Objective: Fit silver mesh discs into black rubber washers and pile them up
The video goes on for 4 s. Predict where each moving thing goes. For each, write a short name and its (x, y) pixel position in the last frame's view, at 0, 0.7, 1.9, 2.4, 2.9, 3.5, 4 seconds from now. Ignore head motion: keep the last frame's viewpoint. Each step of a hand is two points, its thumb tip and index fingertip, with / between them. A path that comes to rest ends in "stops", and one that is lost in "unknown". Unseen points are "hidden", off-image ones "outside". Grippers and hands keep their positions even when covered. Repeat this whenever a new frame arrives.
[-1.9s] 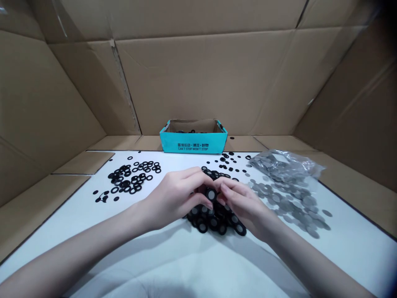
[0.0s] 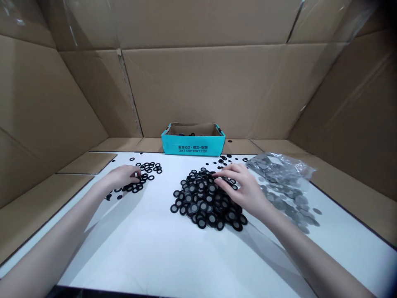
black rubber washer: hidden hidden (151, 163) (155, 163) (157, 165) (174, 165) (208, 176)
silver mesh disc: hidden hidden hidden hidden (257, 189) (249, 169) (212, 175)
left hand: (139, 180)/(139, 178) (144, 168)/(140, 171) (153, 165)/(149, 166) (157, 166)/(152, 167) (158, 169)/(154, 171) (177, 165)/(173, 169) (211, 181)/(205, 181)
right hand: (217, 178)/(215, 183) (265, 193)/(262, 196) (268, 184)/(267, 187) (269, 185)/(268, 188) (263, 190)/(257, 189) (250, 177)/(248, 171) (215, 176)/(214, 174)

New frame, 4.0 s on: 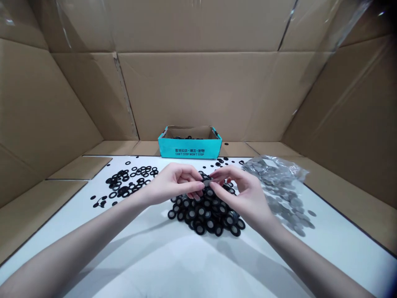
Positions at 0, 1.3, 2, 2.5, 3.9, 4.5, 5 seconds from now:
black rubber washer: (205, 182) (205, 187) (205, 189) (210, 188) (208, 192) (205, 195) (209, 193)
silver mesh disc: (209, 181) (206, 187) (206, 189) (210, 188) (208, 192) (205, 195) (209, 193)
left hand: (208, 187)/(203, 187) (203, 186)/(202, 190) (200, 187)/(201, 192) (207, 188)/(206, 193) (205, 193)/(204, 198) (200, 196)/(202, 201) (205, 194)/(204, 199)
right hand: (212, 182)/(212, 180) (212, 188)/(215, 196) (211, 187)/(210, 192) (213, 188)/(217, 197) (213, 190)/(213, 197) (211, 193)/(210, 197) (214, 191)/(216, 199)

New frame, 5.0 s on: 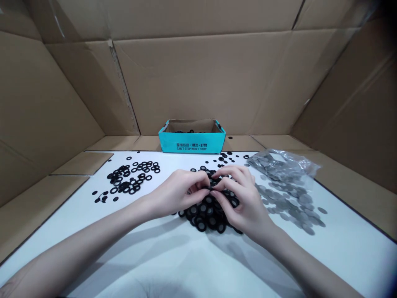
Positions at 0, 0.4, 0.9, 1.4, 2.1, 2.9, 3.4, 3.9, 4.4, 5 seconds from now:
black rubber washer: (210, 190) (213, 190) (214, 195) (212, 199) (211, 198) hidden hidden hidden hidden hidden
silver mesh disc: (210, 190) (213, 190) (214, 195) (212, 199) (211, 198) hidden hidden hidden hidden hidden
left hand: (206, 191)/(205, 196) (214, 198)/(217, 191) (215, 196)/(221, 191) unknown
right hand: (217, 188)/(218, 196) (216, 188)/(222, 198) (215, 192)/(213, 198) (211, 200)/(216, 207) (209, 199)/(209, 202) (217, 189)/(217, 192) (219, 185)/(221, 185) (228, 171)/(234, 181) (248, 181)/(242, 176) (261, 187)/(255, 184)

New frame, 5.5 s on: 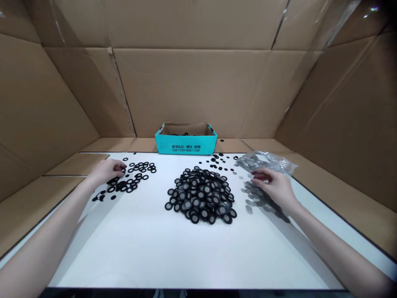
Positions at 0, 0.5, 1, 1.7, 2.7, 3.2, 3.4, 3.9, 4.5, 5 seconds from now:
black rubber washer: (123, 171) (127, 163) (132, 166) (195, 168) (202, 176) (204, 178) stops
silver mesh disc: (254, 175) (253, 171) (254, 174) (211, 170) (204, 176) (204, 178) stops
left hand: (123, 174)/(125, 169) (126, 165)/(128, 163) (135, 166)/(133, 168) (195, 171)/(190, 170) (203, 176)/(201, 178) (202, 176)/(202, 181) (202, 177)/(202, 181) (202, 181)/(200, 184) stops
right hand: (252, 179)/(253, 177) (250, 177)/(252, 173) (253, 177)/(255, 175) (211, 168)/(213, 162) (207, 178)/(207, 181) (207, 180)/(207, 182) (207, 181)/(209, 184) (210, 182)/(215, 188) stops

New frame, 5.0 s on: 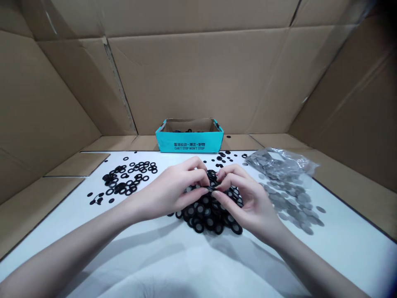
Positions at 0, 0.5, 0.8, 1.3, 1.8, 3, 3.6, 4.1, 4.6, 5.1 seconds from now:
left hand: (205, 189)/(204, 194) (206, 189)/(206, 194) (214, 188)/(211, 193) (213, 189)/(210, 195) (212, 191)/(208, 197) (208, 192)/(206, 195) stops
right hand: (217, 189)/(225, 198) (213, 190)/(215, 194) (215, 190)/(219, 198) (218, 194)/(227, 204) (218, 196)/(227, 205) (219, 190)/(225, 201) (219, 187)/(222, 197) stops

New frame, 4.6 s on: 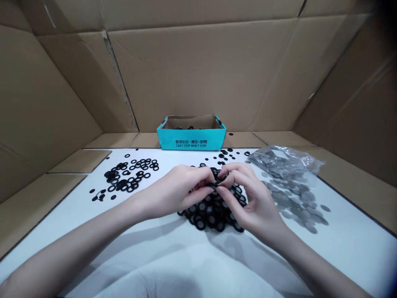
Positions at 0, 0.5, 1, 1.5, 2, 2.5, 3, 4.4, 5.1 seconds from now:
left hand: (210, 189)/(209, 193) (212, 186)/(211, 191) (213, 186)/(212, 189) (213, 188)/(212, 191) (214, 193)/(218, 187) (220, 198)/(218, 189) (218, 202)/(221, 187) (198, 183)/(210, 170) (153, 165)/(154, 163)
right hand: (222, 185)/(226, 195) (221, 185)/(225, 195) (220, 187)/(224, 195) (223, 185)/(225, 194) (220, 186)/(225, 199) (216, 190)/(214, 195) (214, 191)/(212, 195) (219, 183)/(219, 184) (229, 167)/(230, 177)

